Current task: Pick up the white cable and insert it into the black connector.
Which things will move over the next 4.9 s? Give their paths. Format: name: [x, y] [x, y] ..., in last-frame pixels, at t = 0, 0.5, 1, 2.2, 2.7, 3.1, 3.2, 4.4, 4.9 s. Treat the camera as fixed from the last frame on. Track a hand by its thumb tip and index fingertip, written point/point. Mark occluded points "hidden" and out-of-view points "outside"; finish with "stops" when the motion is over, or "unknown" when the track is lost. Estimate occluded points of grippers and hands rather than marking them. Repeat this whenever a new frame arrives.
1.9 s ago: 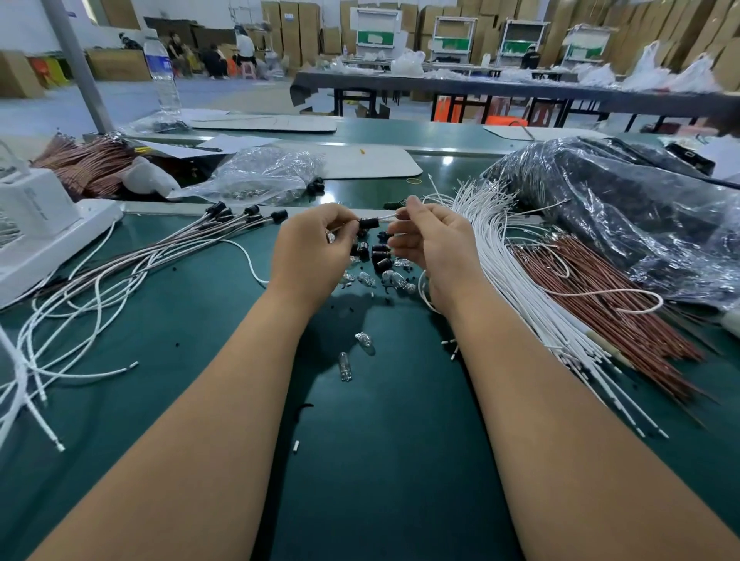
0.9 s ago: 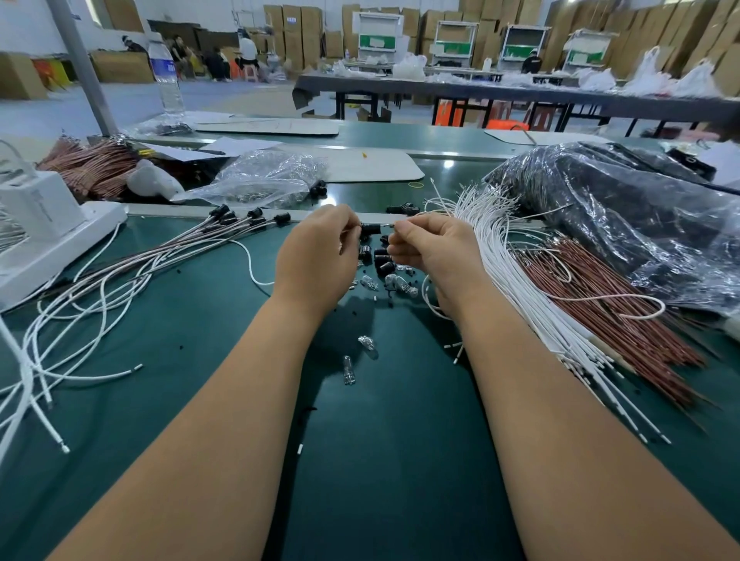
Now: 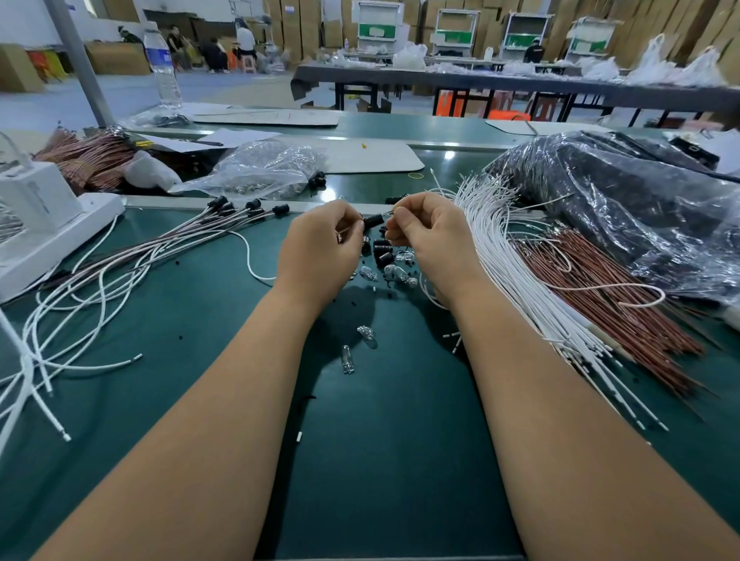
black connector: [372, 221] [377, 223] [381, 222] [387, 230] [391, 242] [391, 242] [391, 242] [313, 169] [368, 207]
brown cable: hidden hidden hidden hidden hidden hidden [621, 274] [392, 214] [408, 201]
left hand: [358, 221]/[359, 225] [362, 222]/[363, 225] [366, 224]/[365, 230] [378, 225]/[371, 239] [385, 236]/[380, 247] [385, 237]/[379, 247] [385, 237]/[379, 247] [298, 178]/[303, 184] [356, 210]/[356, 216]
right hand: [399, 213]/[394, 214] [398, 215]/[396, 216] [397, 218]/[394, 219] [415, 208]/[410, 214] unknown

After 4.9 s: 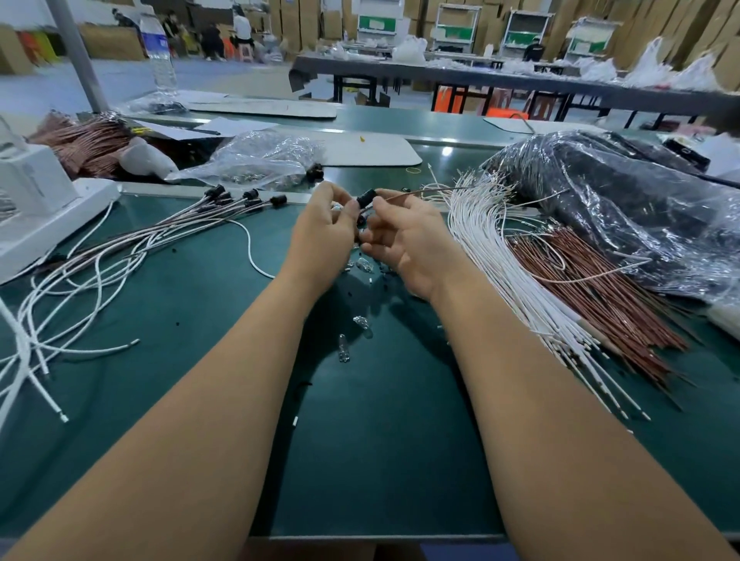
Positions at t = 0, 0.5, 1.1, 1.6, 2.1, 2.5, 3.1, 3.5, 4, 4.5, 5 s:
black connector: [365, 199] [374, 203] [373, 215] [377, 221] [376, 214] [377, 215] [375, 211] [412, 202] [378, 204] [379, 212] [379, 216]
white cable: [249, 252] [249, 251] [245, 252] [244, 254] [245, 253] [246, 252] [248, 251] [319, 222] [247, 250] stops
brown cable: [405, 194] [447, 192] [460, 181] [468, 176] [465, 182] [455, 190] [427, 192] [325, 217] [263, 252] [265, 253] [264, 260]
left hand: [353, 201]/[353, 208] [361, 208]/[360, 211] [361, 220]/[360, 222] [366, 224]/[363, 224] [365, 215]/[365, 216] [366, 217]/[365, 218] [364, 217]/[367, 218] [293, 220]/[296, 229] [359, 204]/[363, 211] [365, 220]/[365, 232] [367, 222]/[369, 239]
right hand: [376, 202]/[374, 202] [396, 201]/[393, 202] [450, 186]/[451, 182] [457, 185]/[458, 182] [437, 194]/[438, 191] [398, 209]/[401, 208] [380, 202]/[367, 212] [413, 197]/[412, 198] [393, 193]/[389, 202] [394, 209]/[393, 209] [395, 215]/[392, 199]

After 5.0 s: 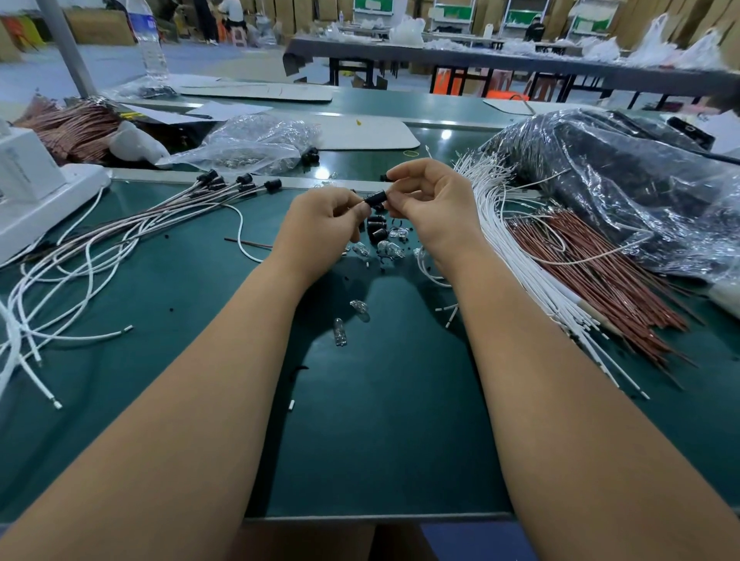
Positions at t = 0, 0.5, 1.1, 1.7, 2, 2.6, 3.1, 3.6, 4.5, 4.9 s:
black connector: [376, 199] [374, 202] [379, 209] [374, 202] [371, 200] [355, 197] [371, 206] [375, 210] [373, 215] [376, 207]
brown cable: [259, 245] [259, 245] [260, 246] [256, 246] [255, 248] [242, 253] [245, 253] [246, 253] [234, 253] [239, 253]
small clear glass bulb: hidden hidden hidden hidden hidden [358, 251] [392, 200] [388, 204] [387, 210] hidden
left hand: [363, 206]/[366, 223] [361, 210]/[365, 229] [370, 218]/[368, 220] [363, 209]/[359, 215] [362, 209]/[360, 213] [343, 204]/[345, 209] [358, 214]/[358, 215] [361, 216]/[365, 218] [358, 217]/[365, 223] [367, 211]/[366, 221]
right hand: [392, 198]/[390, 180] [398, 188]/[389, 201] [392, 191]/[392, 209] [396, 183]/[387, 202] [377, 197]/[380, 200] [354, 243]/[359, 242] [396, 195]/[396, 195] [386, 198]/[391, 202] [384, 203]/[391, 212] [385, 195]/[390, 206]

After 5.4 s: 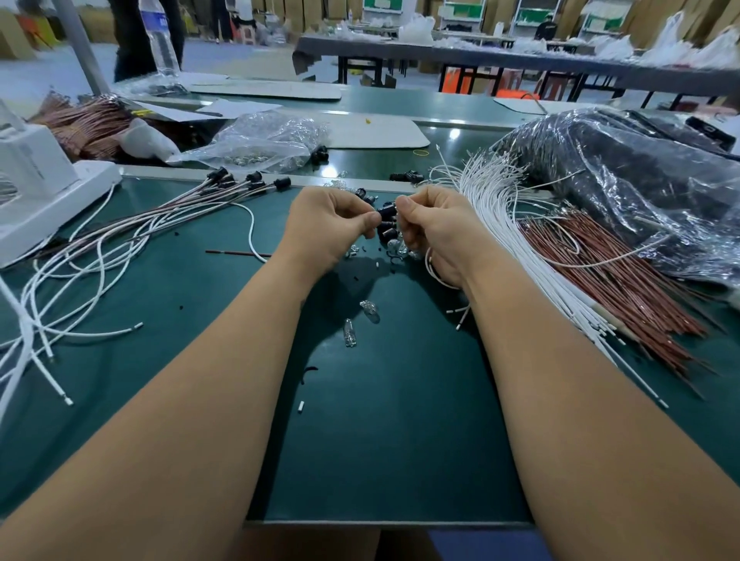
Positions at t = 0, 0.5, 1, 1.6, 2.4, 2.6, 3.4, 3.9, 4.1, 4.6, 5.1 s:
black connector: [387, 213] [391, 211] [381, 207] [381, 206] [384, 208] [384, 209] [376, 205] stops
left hand: [378, 217]/[376, 222] [382, 216]/[381, 227] [365, 214]/[372, 223] [367, 212]/[372, 222] [369, 211]/[374, 214] [368, 210]/[374, 217] [363, 205]/[365, 216] [365, 208]/[366, 216] [365, 208]/[366, 216] [363, 207]/[367, 217] [360, 207]/[367, 209]
right hand: [396, 201]/[406, 212] [398, 196]/[402, 206] [413, 198]/[411, 191] [403, 199]/[400, 196] [397, 200]/[397, 201] [396, 201]/[395, 205] [389, 198]/[392, 204] [386, 202]/[392, 207] [387, 204]/[395, 209] [384, 192]/[386, 201] [391, 187]/[390, 193]

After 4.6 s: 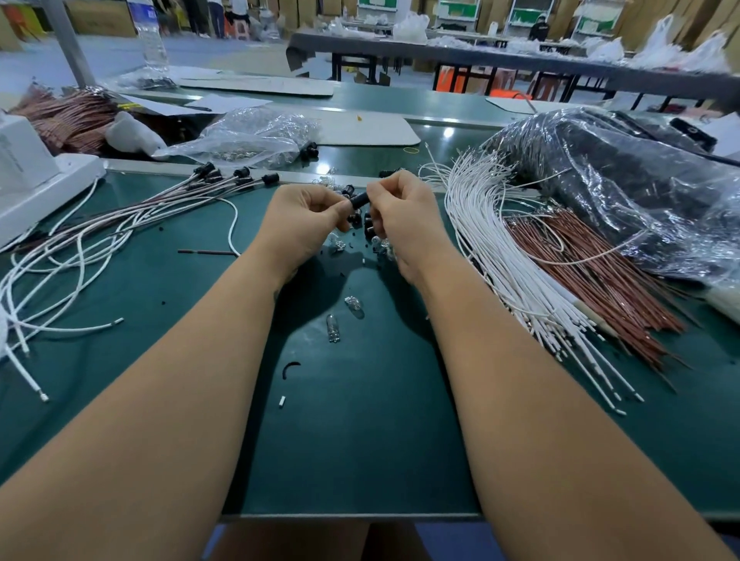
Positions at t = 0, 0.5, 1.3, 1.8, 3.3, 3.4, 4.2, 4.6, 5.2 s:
black connector: [360, 200] [360, 200] [338, 164] [355, 196] [354, 198] [351, 195] [366, 198] [362, 194] [368, 188]
white cable: [230, 234] [230, 233] [240, 208] [236, 227] [244, 218] [243, 218] [244, 222] stops
small clear glass bulb: hidden hidden [383, 186] hidden [367, 190] [374, 184] [377, 185] [378, 186] hidden
left hand: [350, 204]/[353, 213] [346, 203]/[353, 205] [341, 168]/[345, 166] [350, 202]/[355, 204] [336, 203]/[343, 206] [332, 201]/[337, 206] [354, 208]/[356, 209] [351, 203]/[352, 202] [362, 202]/[358, 200]
right hand: [370, 188]/[372, 197] [377, 184]/[377, 189] [383, 185]/[385, 184] [358, 189]/[363, 187] [365, 196]/[366, 195] [381, 187]/[376, 188] [377, 187]/[376, 190] [386, 174]/[377, 186] [362, 199]/[371, 181]

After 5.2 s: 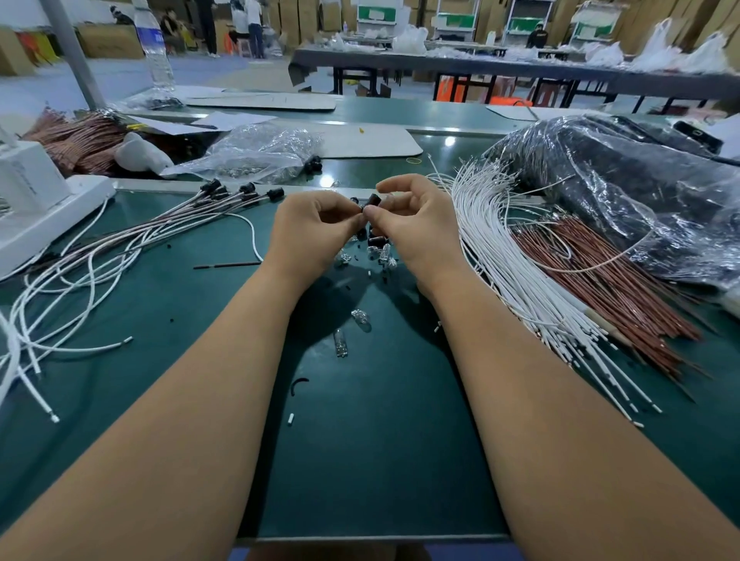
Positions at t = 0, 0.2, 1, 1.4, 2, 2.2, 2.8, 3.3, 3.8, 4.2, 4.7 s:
black connector: [372, 201] [373, 200] [375, 200] [375, 199] [380, 199] [377, 203] [355, 199] [355, 199] [367, 211] [371, 215] [371, 218]
brown cable: [240, 264] [242, 264] [247, 259] [246, 258] [245, 260] [245, 262] [248, 249] [249, 245] [251, 246] stops
left hand: [367, 215]/[363, 213] [364, 215]/[362, 214] [363, 213]/[363, 218] [361, 214]/[361, 220] [356, 222]/[358, 227] [349, 222]/[351, 227] [358, 207]/[367, 205] [340, 206]/[358, 218] [350, 216]/[365, 222] [356, 218]/[365, 230] [355, 220]/[362, 235]
right hand: [367, 212]/[376, 194] [367, 208]/[372, 199] [368, 205]/[375, 199] [368, 206]/[374, 196] [384, 202]/[385, 193] [380, 205]/[382, 196] [390, 201]/[382, 199] [386, 194]/[383, 195] [387, 191]/[389, 209] [386, 201]/[389, 210] [385, 209]/[386, 220]

